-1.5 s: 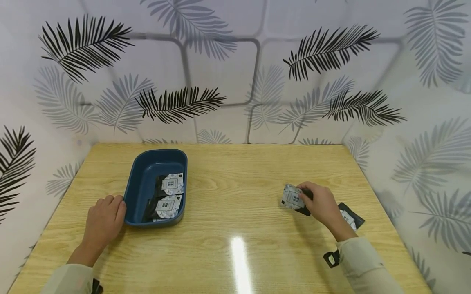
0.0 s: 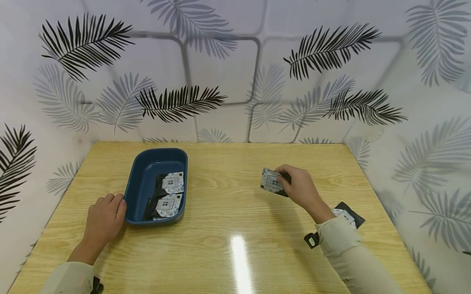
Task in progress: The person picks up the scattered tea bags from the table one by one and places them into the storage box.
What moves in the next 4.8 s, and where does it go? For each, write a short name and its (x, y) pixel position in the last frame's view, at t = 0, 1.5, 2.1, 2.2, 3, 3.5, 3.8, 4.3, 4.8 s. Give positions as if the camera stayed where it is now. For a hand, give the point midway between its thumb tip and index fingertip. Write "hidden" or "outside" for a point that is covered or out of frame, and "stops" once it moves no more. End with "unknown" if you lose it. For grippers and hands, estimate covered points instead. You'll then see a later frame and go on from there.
black and white tea bag: (274, 182) (243, 172) (232, 170) (230, 169) (215, 167) (201, 166) (196, 166) (179, 165) (169, 174)
right hand: (274, 173) (244, 164) (235, 162) (233, 161) (220, 159) (208, 157) (203, 157) (188, 157) (180, 165)

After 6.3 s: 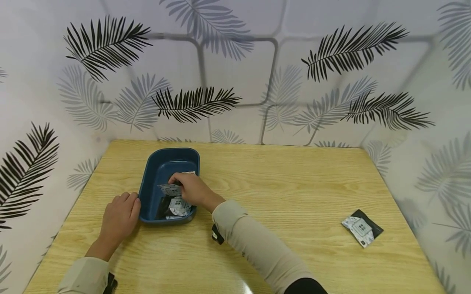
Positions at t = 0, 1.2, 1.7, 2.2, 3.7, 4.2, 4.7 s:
black and white tea bag: (171, 190) (180, 182) stops
right hand: (182, 181) (189, 170) (221, 167) (246, 170) (298, 192) (324, 200) (343, 207)

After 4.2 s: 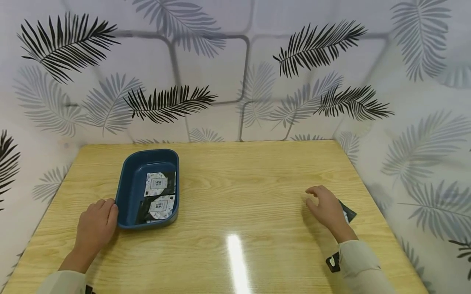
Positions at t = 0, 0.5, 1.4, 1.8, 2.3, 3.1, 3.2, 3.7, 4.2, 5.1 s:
black and white tea bag: (347, 214) (347, 214) (332, 213) (334, 213) (325, 204) (316, 194) (314, 192) (304, 180) (292, 174) (262, 164)
right hand: (302, 191) (319, 197) (331, 202) (331, 202) (325, 193) (317, 183) (316, 181) (306, 169) (296, 164) (268, 153)

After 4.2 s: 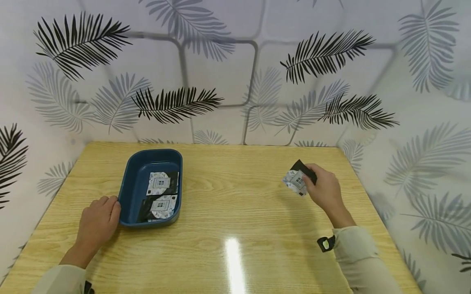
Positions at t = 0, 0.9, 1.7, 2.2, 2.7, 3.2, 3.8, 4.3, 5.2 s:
black and white tea bag: (298, 177) (270, 165) (250, 160) (237, 157) (221, 155) (207, 154) (183, 158) (168, 171) (157, 193)
right hand: (299, 170) (272, 158) (253, 153) (241, 150) (228, 148) (215, 147) (194, 150) (180, 160) (170, 177)

